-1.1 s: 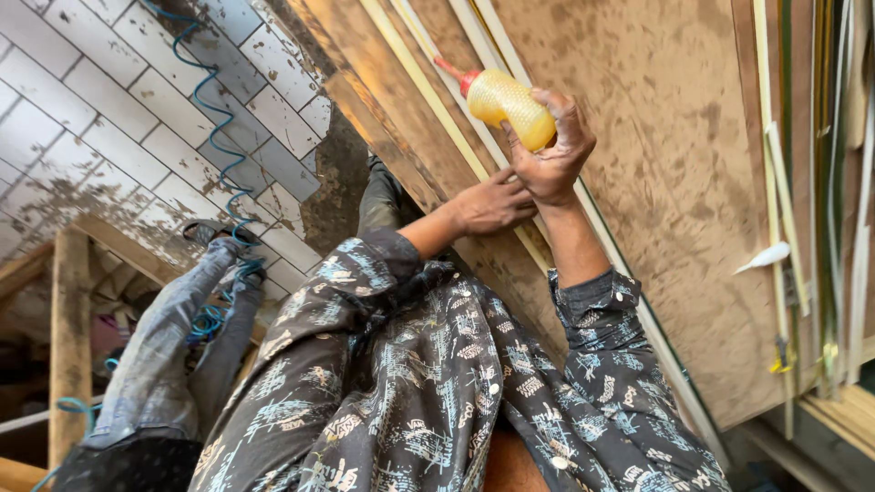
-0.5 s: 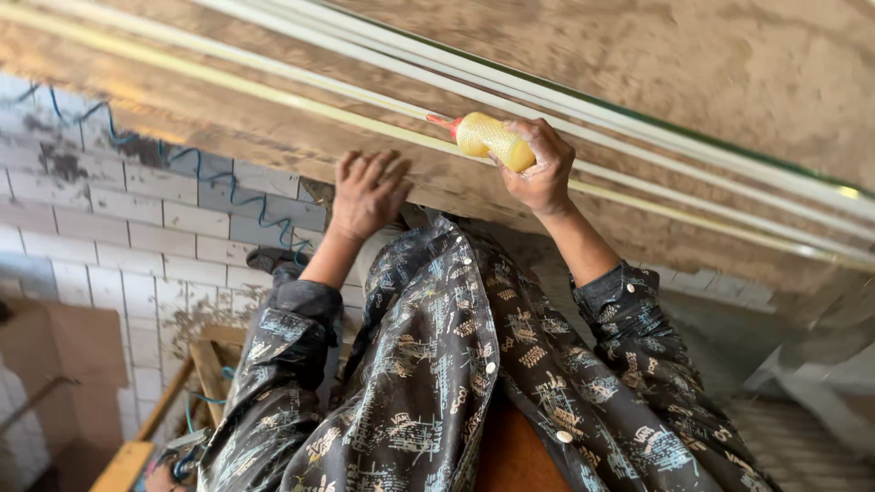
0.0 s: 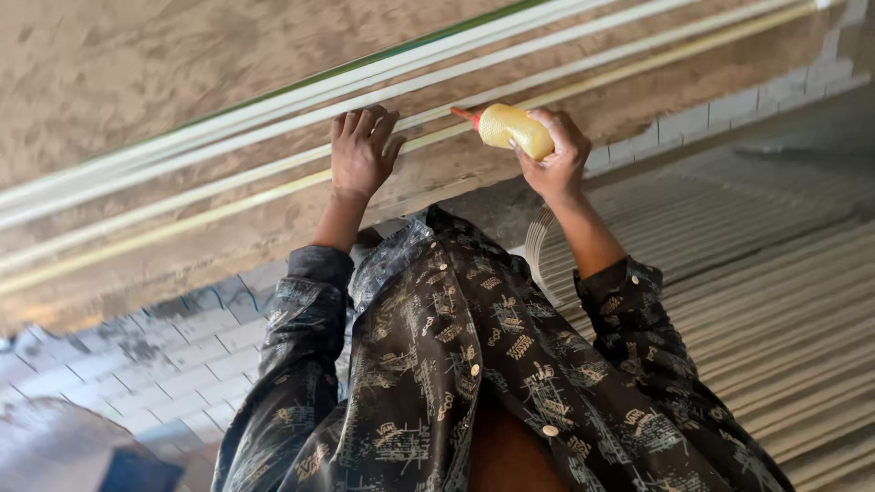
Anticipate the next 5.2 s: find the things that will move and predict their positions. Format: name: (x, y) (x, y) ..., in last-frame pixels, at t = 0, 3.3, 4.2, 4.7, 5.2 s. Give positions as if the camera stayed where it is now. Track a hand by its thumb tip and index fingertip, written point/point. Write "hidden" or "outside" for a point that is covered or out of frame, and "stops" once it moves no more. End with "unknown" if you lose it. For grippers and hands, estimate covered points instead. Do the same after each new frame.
yellow glue bottle with red nozzle: (513, 128) (861, 34) outside stops
long cream trim strip: (366, 135) (280, 148) (315, 143) stops
left hand: (400, 139)/(393, 115) (309, 129)/(293, 120) (340, 133)/(332, 125) stops
right hand: (513, 137)/(530, 113) (809, 53)/(838, 56) outside unknown

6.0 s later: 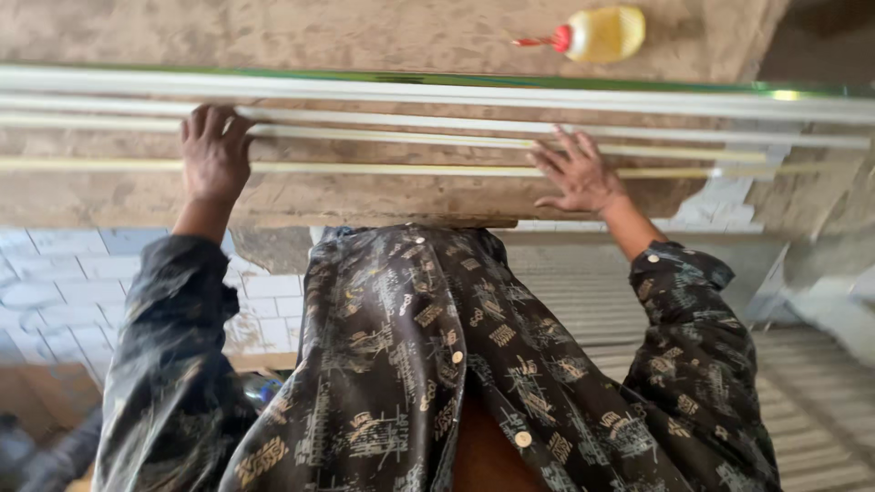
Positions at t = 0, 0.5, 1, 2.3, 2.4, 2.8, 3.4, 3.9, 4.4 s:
long cream trim strip: (249, 130) (227, 120) (330, 131) outside outside (52, 137) outside outside outside
left hand: (251, 141)/(249, 128) (228, 122)/(220, 109) (399, 128)/(404, 117) (20, 127)/(12, 95) (2, 109)/outside (148, 96)/(153, 58) (100, 102)/(114, 94) (70, 109)/(82, 110) (109, 112)/(117, 107)
right hand: (534, 207)/(528, 151) (386, 183)/(355, 131) (470, 179)/(441, 136) outside outside (78, 144)/(16, 96) outside outside outside

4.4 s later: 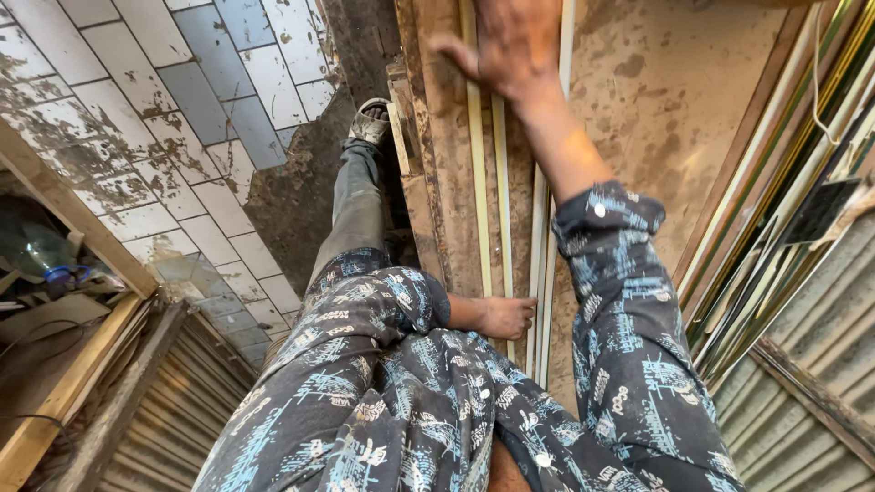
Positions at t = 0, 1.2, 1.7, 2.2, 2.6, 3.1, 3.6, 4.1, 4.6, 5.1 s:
yellow glue bottle with red nozzle: (560, 462) (560, 462) (560, 462) (560, 462) (560, 462) (559, 434) (607, 446) (614, 250) outside outside
long cream trim strip: (509, 314) (486, 289) (466, 241) (470, 259) (485, 259) stops
long cream trim strip: (532, 307) (532, 307) (532, 307) (532, 307) (536, 323) (529, 315) (534, 331) (520, 269) (517, 253) (518, 249)
left hand: (503, 326)/(505, 327) (486, 301)/(500, 308) (463, 212)/(470, 216) (470, 260)/(484, 266) (488, 269)/(508, 268) (490, 271)/(493, 268) (498, 281)/(515, 283) (509, 266)/(509, 261) (509, 285)/(506, 279) (511, 286)/(511, 284)
right hand: (434, 76)/outside (465, 379)/(485, 382) (481, 369)/(505, 380) (479, 370)/(504, 378) (555, 431)/(541, 435) (566, 421)/(553, 430) (596, 428)/(615, 421) (567, 215)/(632, 195) outside outside

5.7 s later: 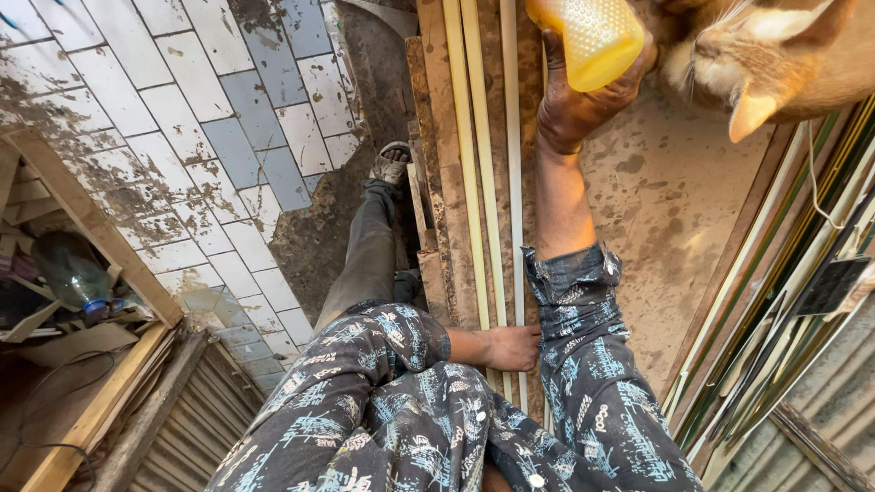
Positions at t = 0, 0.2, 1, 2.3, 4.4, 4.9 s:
yellow glue bottle with red nozzle: (593, 38) (585, 57) (558, 257) (505, 484) hidden hidden
long cream trim strip: (521, 339) (521, 341) (511, 334) (501, 394) (499, 401) (497, 385)
left hand: (511, 360)/(510, 355) (518, 359)/(520, 355) (501, 358)/(500, 353) (494, 405)/(510, 405) (496, 394)/(506, 397) (497, 381)/(503, 378)
right hand: (553, 33)/(614, 18) (552, 63)/(611, 47) (545, 254)/(569, 242) (492, 457)/(498, 465) unknown

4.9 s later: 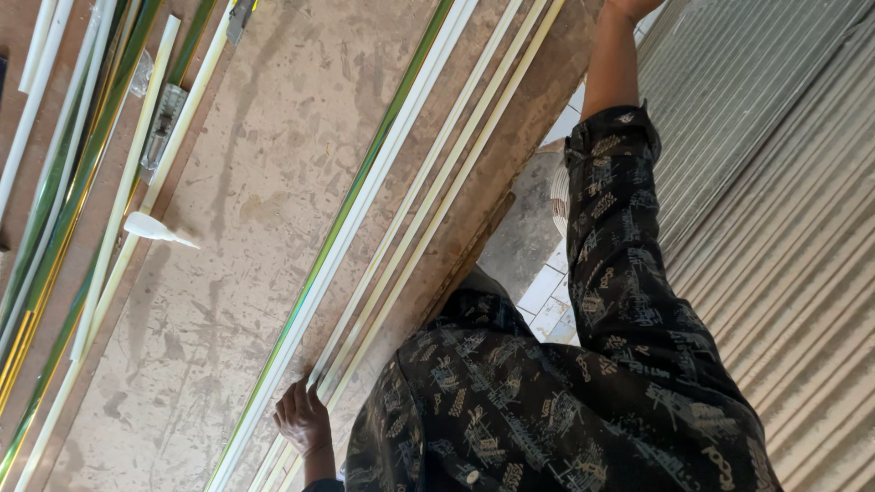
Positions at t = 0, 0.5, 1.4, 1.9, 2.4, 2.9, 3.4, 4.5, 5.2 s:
yellow glue bottle with red nozzle: hidden (577, 33) (299, 105) stops
long cream trim strip: (310, 384) (311, 383) (309, 387) (309, 394) (319, 381) (348, 304) (324, 348) (267, 425) (252, 443)
left hand: (310, 382)/(303, 376) (311, 383)/(303, 375) (310, 387)/(301, 381) (310, 394)/(301, 389) (320, 378)/(310, 374) (349, 311)/(339, 299) (333, 346)/(324, 332) (303, 484)/(278, 486) (240, 491)/(224, 479)

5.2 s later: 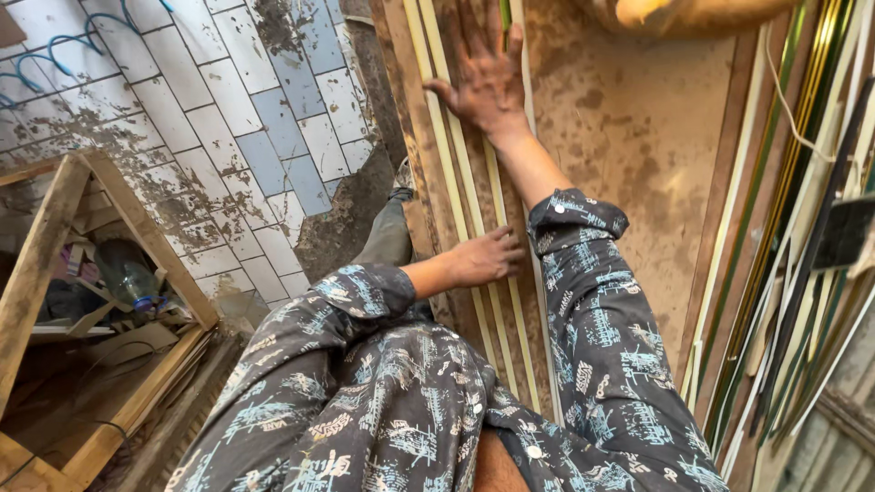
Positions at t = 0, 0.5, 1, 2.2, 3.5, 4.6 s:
long cream trim strip: (506, 253) (509, 262) (505, 256) (518, 350) (517, 373) (517, 373)
long white trim strip: outside outside outside outside (565, 402) (539, 342)
left hand: (506, 274)/(526, 268) (502, 281)/(518, 278) (507, 274)/(522, 269) (493, 375)/(533, 351) (510, 331)/(524, 332) (550, 388)/(549, 385)

